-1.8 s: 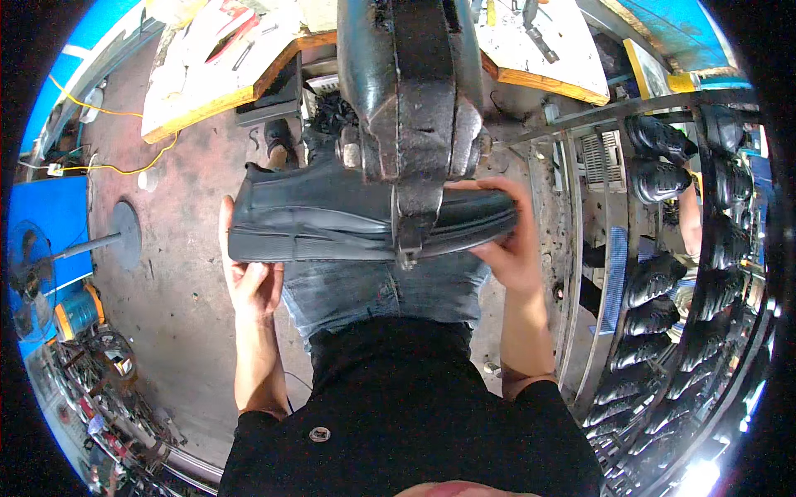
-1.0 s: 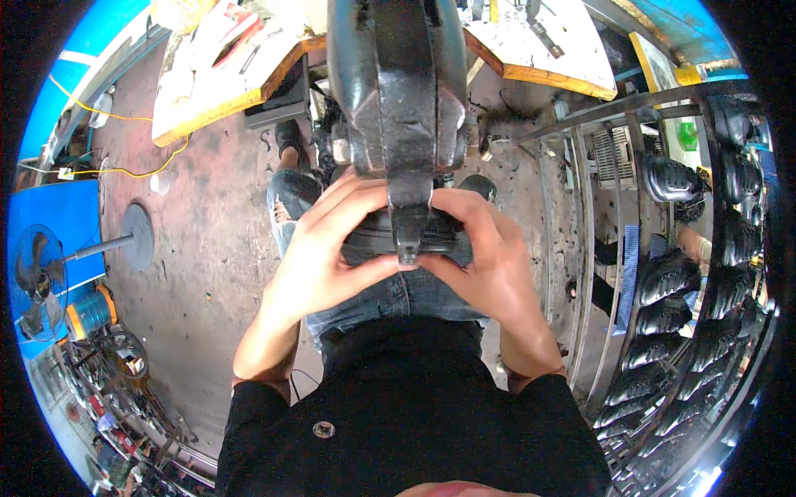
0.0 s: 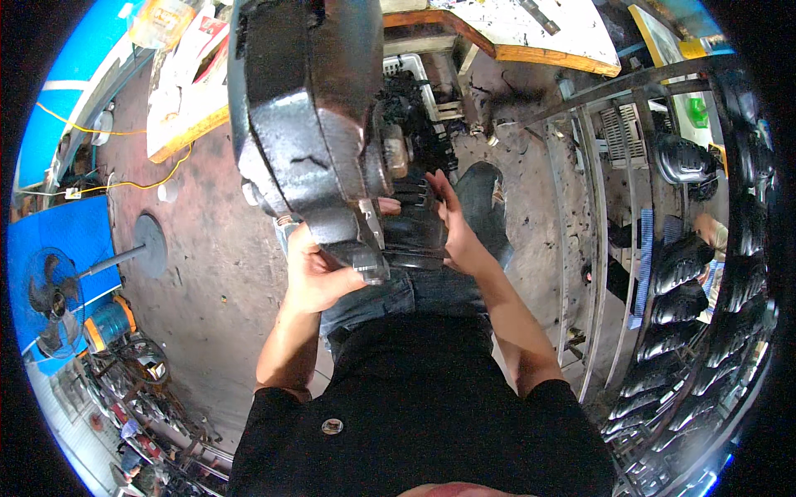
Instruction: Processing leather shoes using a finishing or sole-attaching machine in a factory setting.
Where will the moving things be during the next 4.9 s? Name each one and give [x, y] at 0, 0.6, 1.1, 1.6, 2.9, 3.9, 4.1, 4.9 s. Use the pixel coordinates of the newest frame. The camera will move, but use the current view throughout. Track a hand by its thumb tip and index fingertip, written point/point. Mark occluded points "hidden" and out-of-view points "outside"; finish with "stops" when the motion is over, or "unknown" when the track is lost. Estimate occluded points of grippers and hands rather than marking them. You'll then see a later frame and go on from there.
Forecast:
black leather shoe: [408, 230] [443, 218] [489, 199] [449, 230] [408, 239] [416, 224] [419, 221] [404, 224]
left hand: [386, 278]/[378, 227] [390, 271]/[383, 213] [374, 253]/[351, 192] [315, 241]/[321, 199] [399, 294]/[355, 196] [406, 292]/[381, 218] [401, 281]/[375, 218] [379, 277]/[344, 213]
right hand: [415, 252]/[437, 172] [509, 240]/[524, 157] [572, 248]/[626, 128] [531, 267]/[605, 161] [418, 276]/[459, 187] [454, 258]/[455, 205] [449, 256]/[454, 201] [466, 260]/[454, 210]

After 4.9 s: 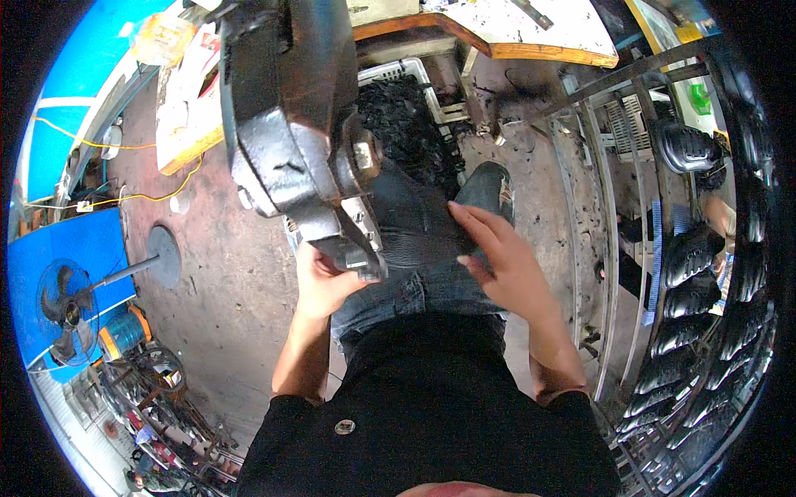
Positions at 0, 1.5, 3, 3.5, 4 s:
left hand: [384, 276]/[349, 215] [380, 256]/[385, 206] [368, 253]/[382, 205] [395, 267]/[377, 226] [404, 301]/[365, 194]
right hand: [471, 258]/[456, 209] [431, 240]/[440, 223] [434, 235]/[442, 226] [428, 263]/[435, 243] [433, 249]/[438, 184]

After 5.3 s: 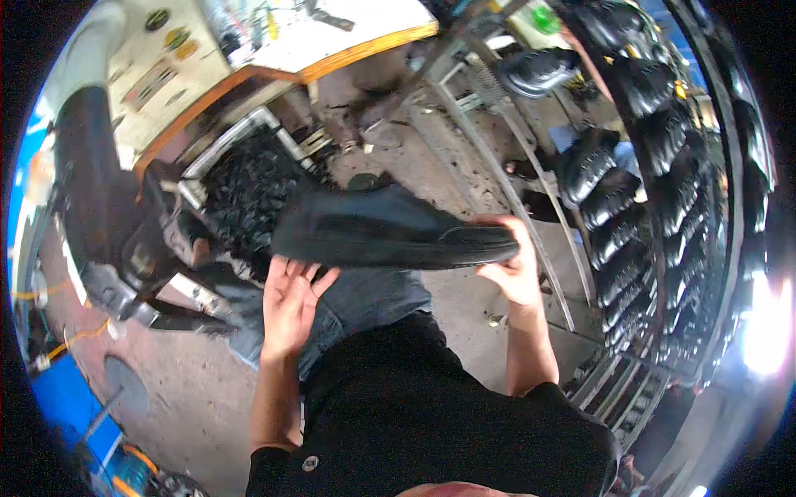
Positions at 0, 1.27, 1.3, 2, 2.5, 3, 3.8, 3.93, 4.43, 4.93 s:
black leather shoe: [388, 231] [570, 118] stops
black leather shoe: [587, 162] [401, 232] [390, 231] [385, 211] [391, 220] [274, 269] [281, 285] [278, 288] [310, 260] [337, 232]
left hand: [300, 279]/[298, 240] [324, 310]/[278, 240] [318, 313]/[267, 242] [319, 315]/[253, 260] [317, 321]/[247, 262] [228, 356]/[177, 303] [290, 314]/[244, 261] [294, 316]/[258, 269] [286, 330]/[244, 265] [245, 311]/[228, 271]
right hand: [473, 273]/[486, 221] [530, 220]/[509, 185] [522, 215]/[498, 182] [520, 185]/[503, 131] [543, 199]/[519, 134] [394, 243]/[394, 168] [306, 301]/[289, 238] [311, 305]/[284, 241] [373, 275]/[353, 196] [452, 239]/[443, 132]

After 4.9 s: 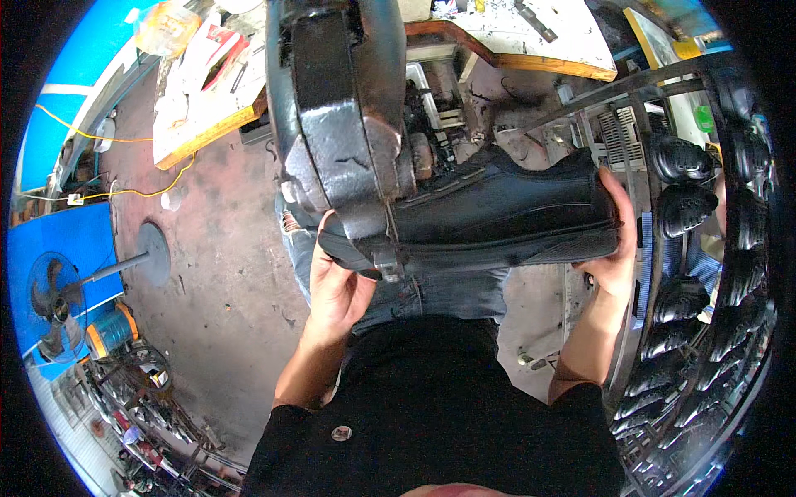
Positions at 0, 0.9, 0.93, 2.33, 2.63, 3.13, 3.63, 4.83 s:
black leather shoe: [479, 217] [402, 252] [403, 250] [424, 231] [419, 230] [480, 227] [598, 292] [686, 248]
black leather shoe: [678, 299] [678, 299] [678, 299] [678, 299] [678, 299] [678, 299] [678, 299] [689, 315]
left hand: [351, 251]/[343, 203] [381, 288]/[371, 201] [385, 287]/[379, 201] [405, 295]/[347, 222] [386, 294]/[327, 223] [407, 285]/[350, 212] [434, 262]/[432, 204] [438, 287]/[453, 261]
right hand: [567, 271]/[600, 175] [432, 280]/[434, 174] [434, 278]/[435, 172] [433, 281]/[451, 204] [449, 283]/[456, 203] [550, 276]/[571, 188] [614, 343]/[653, 303] [668, 330]/[682, 333]

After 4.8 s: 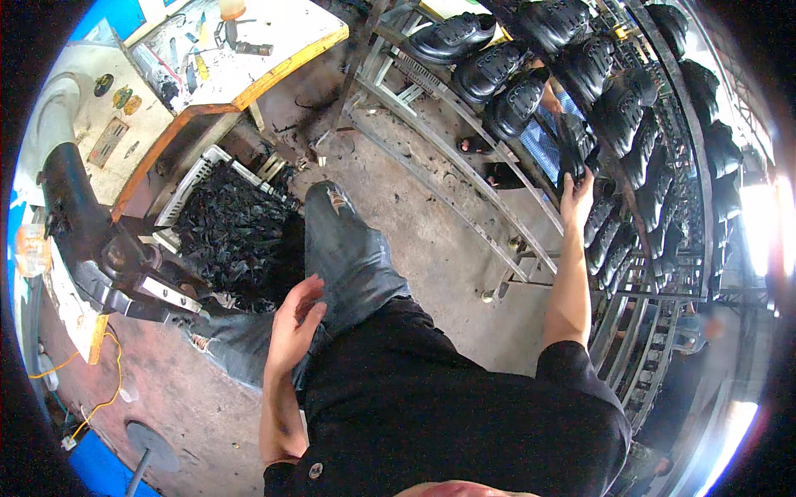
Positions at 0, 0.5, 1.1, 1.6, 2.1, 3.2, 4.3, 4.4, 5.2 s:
black leather shoe: [575, 147] [489, 212] [297, 239] [241, 277] [215, 304] [246, 282] [256, 227] [254, 239] [206, 314]
left hand: [320, 307]/[315, 279] [334, 303]/[312, 262] [285, 332]/[203, 277] [209, 376]/[172, 334] [201, 373]/[148, 374] [254, 329]/[216, 281] [216, 331]/[201, 305] [213, 332]/[199, 302] [251, 344]/[180, 284]
right hand: [566, 173]/[581, 164] [552, 213]/[554, 184] [401, 180]/[379, 147] [333, 226]/[317, 160] [276, 296]/[251, 232] [305, 303]/[276, 227] [353, 219]/[333, 77] [344, 231]/[320, 82] [257, 324]/[199, 258]

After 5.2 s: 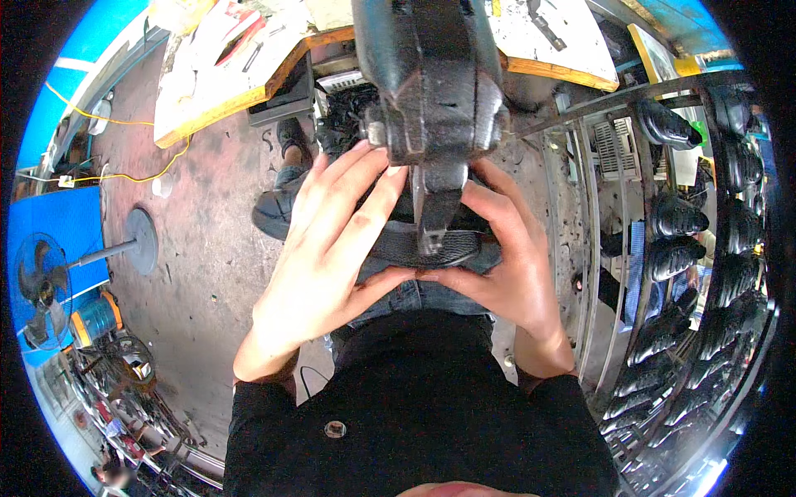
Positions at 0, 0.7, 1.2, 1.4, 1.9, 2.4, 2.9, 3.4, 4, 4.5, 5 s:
black leather shoe: [404, 230] [413, 231] [427, 228] [430, 217] [427, 216] [472, 220] [553, 286] [666, 309] stops
black leather shoe: [659, 333] [659, 333] [659, 333] [659, 333] [659, 333] [659, 333] [659, 333] [659, 333] [663, 347] [666, 353] [577, 316]
left hand: [395, 279]/[397, 176] [401, 296]/[371, 206] [423, 289]/[396, 206] [414, 284]/[386, 210] [398, 279]/[363, 210] [412, 280]/[350, 193] [454, 266]/[462, 209] [447, 283]/[465, 254] [447, 282]/[464, 255] [448, 293]/[466, 268] [459, 254]/[469, 224]
right hand: [430, 274]/[454, 179] [421, 276]/[440, 208] [438, 270]/[452, 213] [444, 266]/[458, 208] [457, 265]/[458, 207] [542, 263]/[562, 199] [589, 352]/[617, 318] [634, 324]/[661, 320] [638, 366]/[651, 378] [658, 371]/[660, 386] [623, 362]/[633, 323]

